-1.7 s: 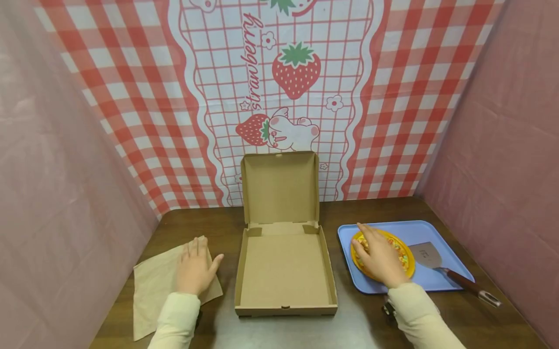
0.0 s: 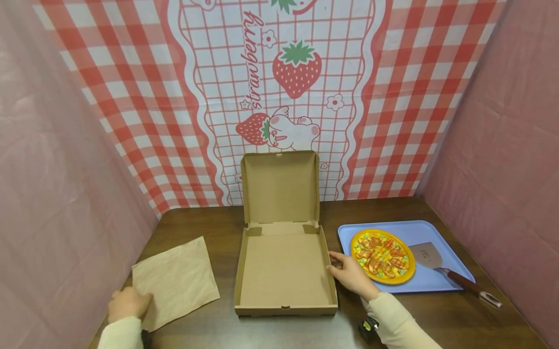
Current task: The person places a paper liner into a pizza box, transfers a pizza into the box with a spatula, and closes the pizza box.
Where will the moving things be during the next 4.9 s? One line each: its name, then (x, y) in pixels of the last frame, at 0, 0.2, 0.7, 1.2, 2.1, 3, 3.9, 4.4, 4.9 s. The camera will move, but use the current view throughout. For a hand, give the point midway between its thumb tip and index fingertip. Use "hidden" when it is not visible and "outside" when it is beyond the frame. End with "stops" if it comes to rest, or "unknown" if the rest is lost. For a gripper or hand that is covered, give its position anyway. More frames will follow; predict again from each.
brown paper liner: (176, 282) (176, 282) hidden hidden (183, 255) (250, 250) (281, 261) (286, 265) (287, 267)

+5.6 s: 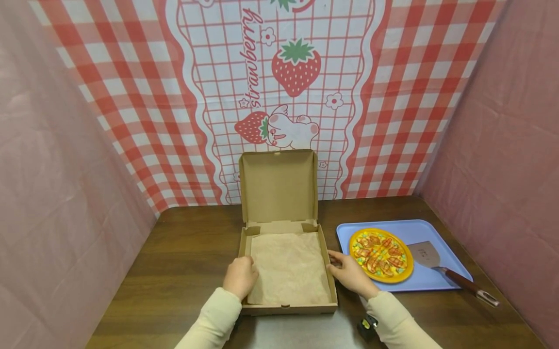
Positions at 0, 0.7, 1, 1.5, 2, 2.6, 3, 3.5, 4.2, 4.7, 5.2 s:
metal spatula with wooden handle: (445, 270) (445, 270) (445, 270) (445, 270) (445, 270) (445, 270) (445, 270) (447, 271) (448, 272) (451, 268) (464, 265)
left hand: (258, 269) (263, 268) (267, 262) (288, 249) (326, 256) (363, 268) (369, 273) (367, 275) (356, 271) stops
right hand: (332, 257) (331, 257) (330, 257) (346, 249) (393, 242) (444, 256) (455, 266) (460, 275) (461, 278) (466, 273) (483, 267)

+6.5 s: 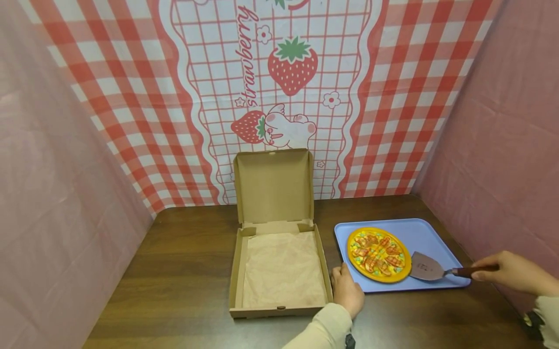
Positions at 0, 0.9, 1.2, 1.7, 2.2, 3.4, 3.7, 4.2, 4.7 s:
metal spatula with wooden handle: (456, 271) (445, 276) (441, 275) (427, 270) (416, 268) (414, 266) (415, 266) (419, 268) (417, 271)
right hand: (476, 272) (467, 276) (462, 275) (448, 273) (434, 270) (429, 270) (431, 269) (436, 271) (433, 273)

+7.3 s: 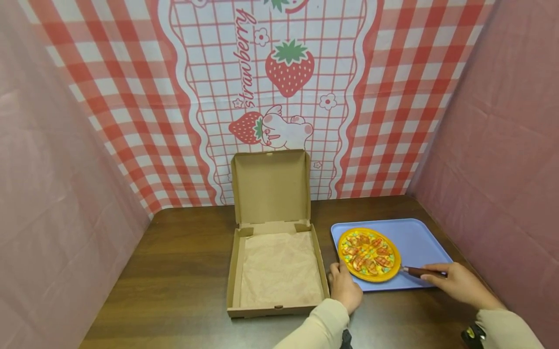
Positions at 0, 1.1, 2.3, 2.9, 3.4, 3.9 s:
yellow toy pizza: (369, 255) (369, 253) (371, 236) (368, 242) (368, 246) (366, 247)
metal spatula with wooden handle: (409, 270) (408, 270) (416, 256) (420, 265) (416, 270) (412, 270)
right hand: (424, 273) (423, 273) (434, 261) (438, 269) (434, 274) (428, 273)

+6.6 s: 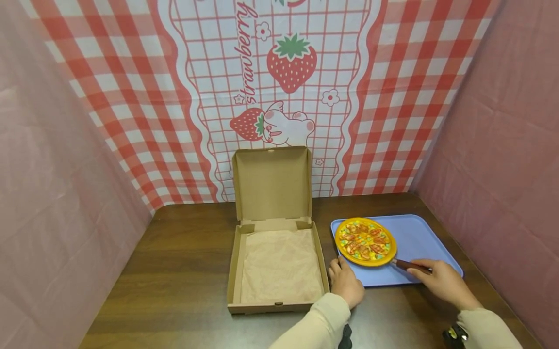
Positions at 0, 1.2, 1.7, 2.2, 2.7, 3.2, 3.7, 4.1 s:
yellow toy pizza: (366, 241) (373, 229) (368, 221) (348, 213) (319, 216) (293, 226) (281, 241) (273, 253)
metal spatula with wooden handle: (399, 263) (409, 252) (406, 243) (387, 232) (358, 230) (332, 237) (319, 250) (309, 259)
left hand: (352, 265) (355, 266) (353, 252) (313, 248) (259, 245) (238, 254) (237, 260) (238, 261)
right hand: (411, 266) (423, 255) (420, 247) (401, 236) (372, 233) (344, 238) (331, 251) (322, 259)

